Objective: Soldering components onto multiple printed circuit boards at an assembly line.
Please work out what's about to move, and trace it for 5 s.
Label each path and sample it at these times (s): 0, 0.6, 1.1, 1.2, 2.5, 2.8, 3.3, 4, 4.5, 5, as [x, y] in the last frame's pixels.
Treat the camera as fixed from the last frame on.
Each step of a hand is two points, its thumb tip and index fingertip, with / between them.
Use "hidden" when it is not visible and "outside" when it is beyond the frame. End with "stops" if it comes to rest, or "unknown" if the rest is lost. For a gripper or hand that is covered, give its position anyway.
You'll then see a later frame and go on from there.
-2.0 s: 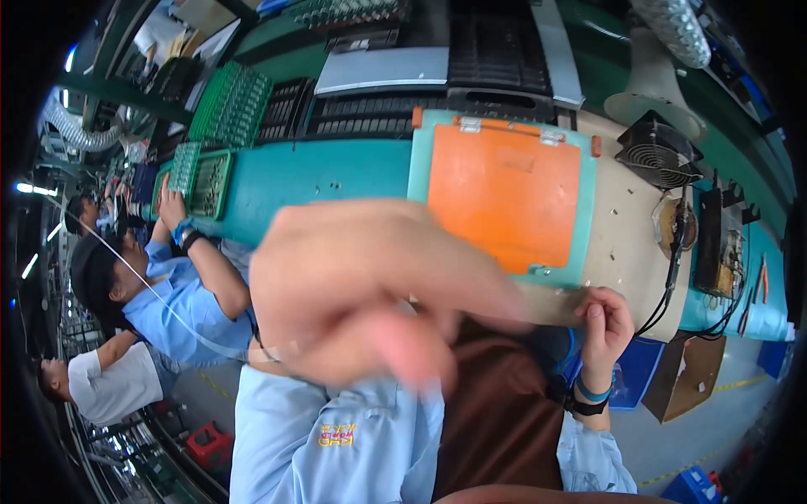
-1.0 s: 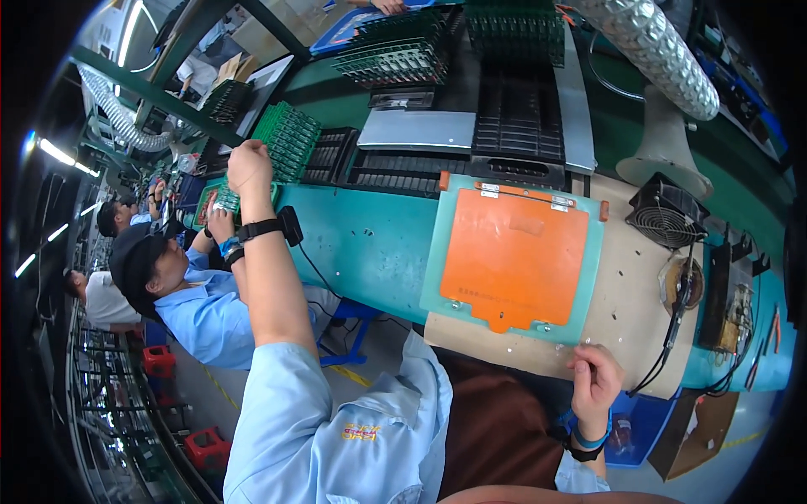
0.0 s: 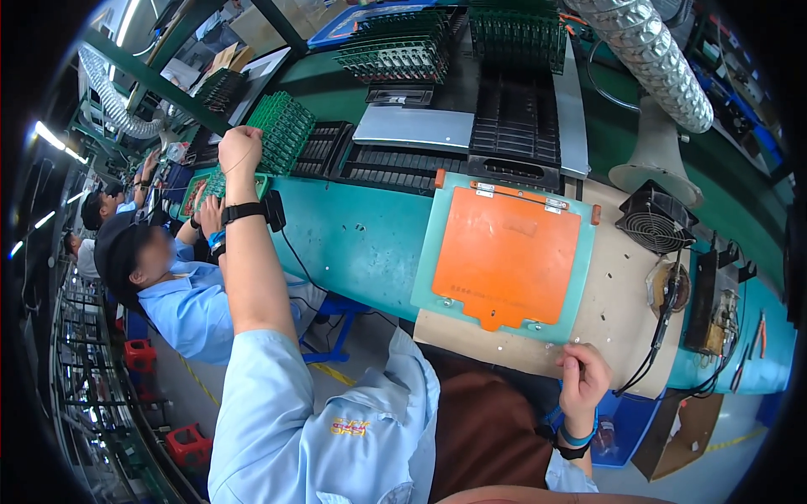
green circuit board panel: [282, 134] [360, 194] [491, 332] [495, 338] [483, 358] [484, 360] [487, 353] [490, 357] [495, 354] [497, 300]
thin silver solder wire: [231, 168] [244, 231] [361, 285] [349, 295] [348, 351] [351, 350] [356, 342] [363, 348] [365, 339] [321, 302]
left hand: [257, 131]/[254, 132] [298, 164]/[302, 167] [455, 292]/[454, 292] [459, 299]/[458, 298] [456, 344]/[456, 338] [459, 345]/[459, 340] [462, 335]/[465, 329] [465, 343]/[469, 331] [473, 334]/[477, 327] [451, 292]/[457, 277]
right hand: [571, 356]/[568, 348] [569, 354]/[566, 346] [556, 376]/[537, 375] [561, 375]/[541, 378] [540, 339]/[546, 327] [536, 341]/[541, 325] [527, 339]/[546, 309] [532, 349]/[546, 318] [527, 349]/[561, 304] [559, 346]/[575, 313]

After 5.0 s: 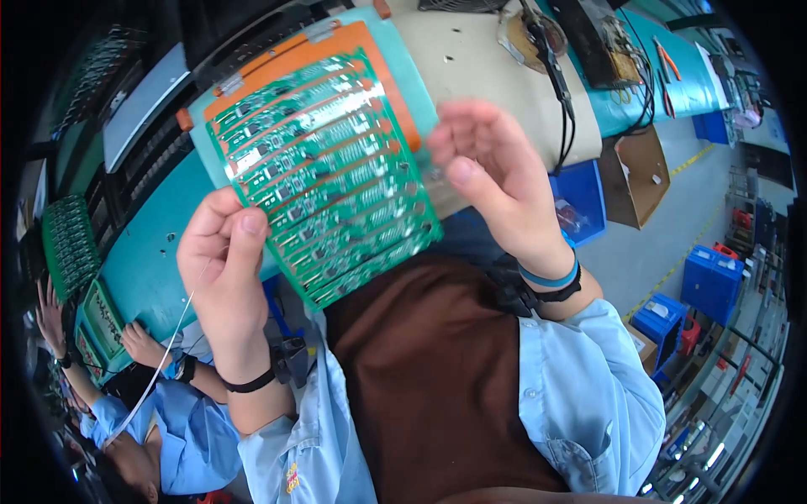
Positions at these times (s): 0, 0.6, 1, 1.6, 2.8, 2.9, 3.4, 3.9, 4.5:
green circuit board panel: [325, 176] [305, 111] [377, 85] [471, 54] [343, 115] [325, 117] [302, 125] [307, 127] [301, 119]
orange hinged fixture lid: [296, 101] [296, 101] [303, 129] [319, 121] [261, 3] [264, 5] [267, 20] [273, 22] outside
thin silver solder wire: [161, 365] [198, 354] [151, 338] hidden [96, 295] [99, 289] [99, 274] [103, 283] [135, 313]
left hand: [264, 217]/[260, 194] [316, 173]/[297, 146] [344, 209]/[328, 190] [351, 218]/[351, 208] [127, 46]/[128, 28] [130, 43]/[134, 18] [128, 53]/[134, 22] [127, 60]/[126, 32] [142, 44]/[150, 15]
right hand: [445, 167]/[437, 117] [428, 182]/[412, 184] [484, 158]/[473, 164] [531, 144]/[518, 150] [448, 146]/[450, 164] [432, 144]/[436, 162] [412, 142]/[419, 160] [415, 139]/[424, 157] [436, 125]/[444, 132]

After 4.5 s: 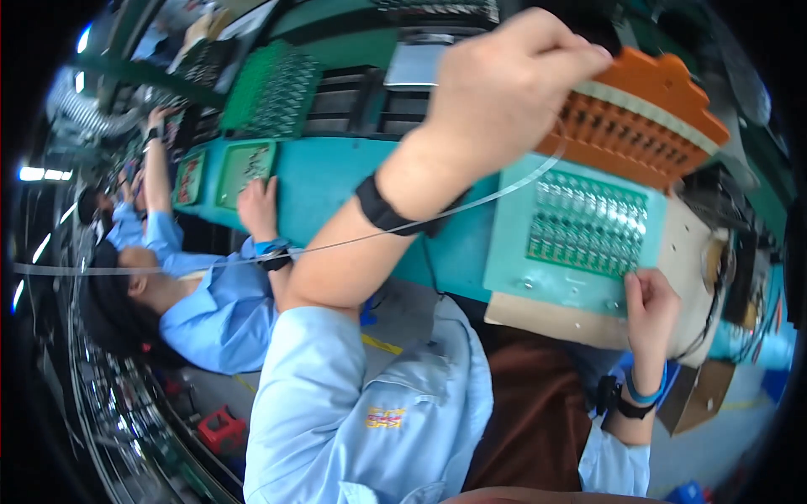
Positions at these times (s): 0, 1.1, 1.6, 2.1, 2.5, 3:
orange hinged fixture lid: [630, 120] [617, 130] [619, 131] [612, 140] [607, 148] hidden
thin silver solder wire: [366, 237] [404, 201] [433, 195] [417, 202] [405, 206] hidden
left hand: [571, 69]/[600, 64] [551, 64]/[586, 52] [548, 67]/[579, 55] unknown
right hand: [630, 277]/[631, 285] [623, 261]/[634, 241] [609, 244]/[627, 206] [551, 245]/[556, 185] [539, 240]/[541, 180] [537, 233]/[545, 182]

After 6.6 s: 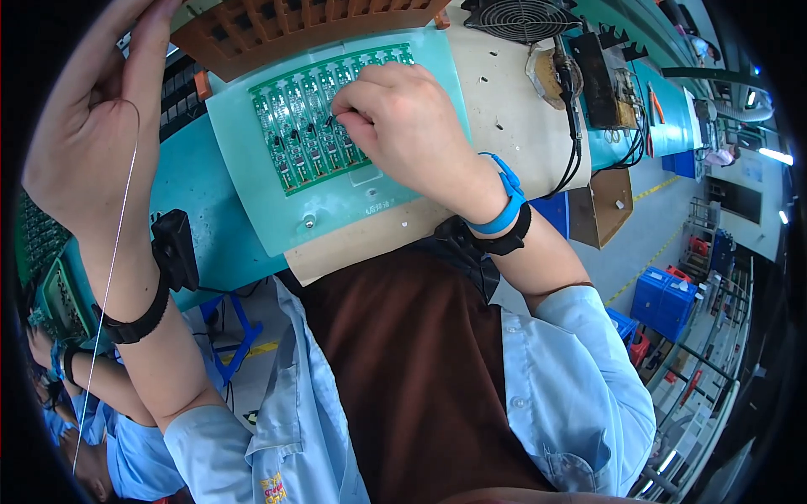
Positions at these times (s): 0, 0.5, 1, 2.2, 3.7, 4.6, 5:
orange hinged fixture lid: hidden hidden [302, 32] [309, 31] [318, 22] [358, 118] [348, 118]
thin silver solder wire: hidden hidden [118, 275] [120, 289] [124, 299] [215, 344] [143, 331]
right hand: [351, 113]/[350, 110] [333, 117]/[330, 114] [314, 127]/[314, 123] [314, 130]/[311, 127] [331, 142]/[320, 126] [458, 150]/[455, 113] [439, 149]/[439, 114]

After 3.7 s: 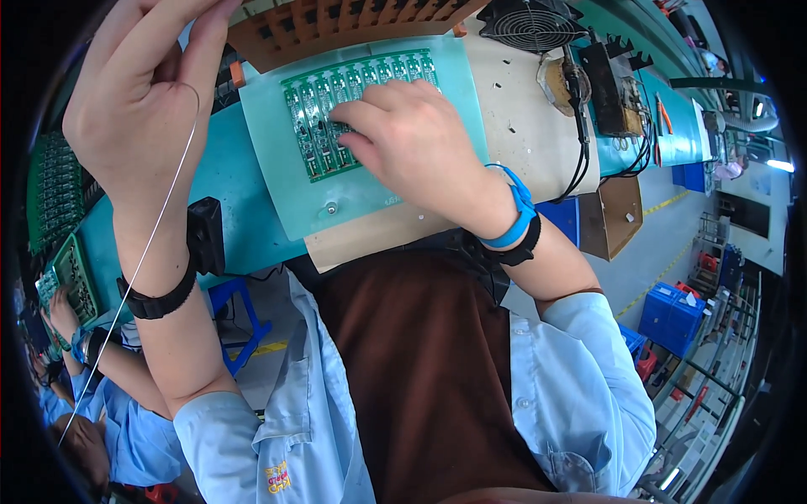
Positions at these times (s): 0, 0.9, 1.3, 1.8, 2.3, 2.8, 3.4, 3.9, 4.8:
orange hinged fixture lid: [347, 23] [379, 115] [369, 116] [368, 115] [347, 27] [337, 26] [342, 28] [331, 26] [384, 39]
thin silver solder wire: [143, 258] [226, 319] [155, 299] [158, 299] [115, 272] [105, 259] [116, 271] [118, 270] [147, 285]
left hand: [204, 28]/outside [272, 211]/[281, 188] [291, 204]/[300, 170] [310, 198]/[304, 153] [190, 80]/[195, 44] [184, 75]/[193, 45] [198, 70]/[205, 36] [204, 66]/[211, 33] [287, 79]/[295, 26]
right hand: [352, 137]/[342, 121] [471, 150]/[469, 115] [453, 150]/[453, 116] [460, 150]/[458, 115] [478, 89]/[474, 68] [444, 93]/[442, 88] [418, 105]/[413, 101] [425, 96]/[419, 91] [359, 140]/[345, 127]

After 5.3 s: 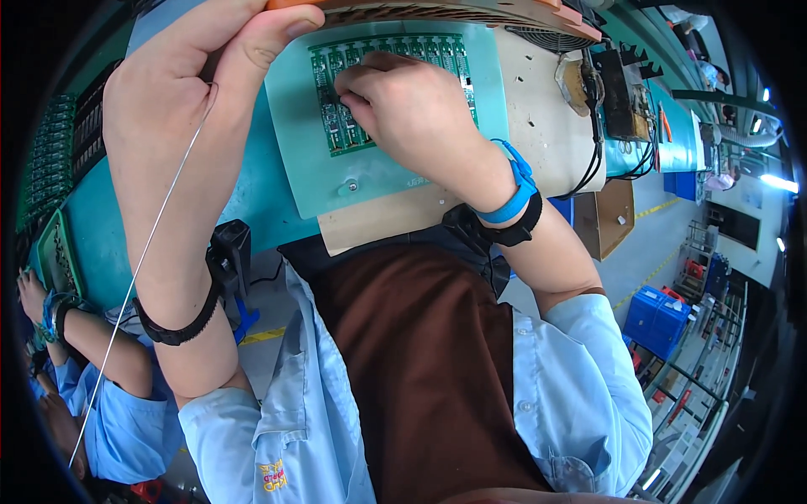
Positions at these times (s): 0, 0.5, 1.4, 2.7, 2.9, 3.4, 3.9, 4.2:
orange hinged fixture lid: [429, 9] [429, 7] [416, 10] [341, 97] [344, 91] [350, 71] [376, 60] [376, 60]
thin silver solder wire: [141, 258] [136, 258] [124, 305] [178, 301] [179, 274] [162, 190] [169, 190] hidden
left hand: [269, 23]/outside [275, 24]/outside [257, 38]/[262, 5] [337, 194]/[353, 140] [339, 187]/[358, 135] [359, 158]/[372, 114] [295, 115]/[308, 84] [284, 123]/[311, 94]
right hand: [351, 100]/[351, 91] [351, 99]/[353, 93] [389, 105]/[389, 97] [465, 141]/[473, 117] [456, 155]/[460, 127] [450, 135]/[443, 101] [423, 131]/[426, 90] [338, 142]/[327, 103]

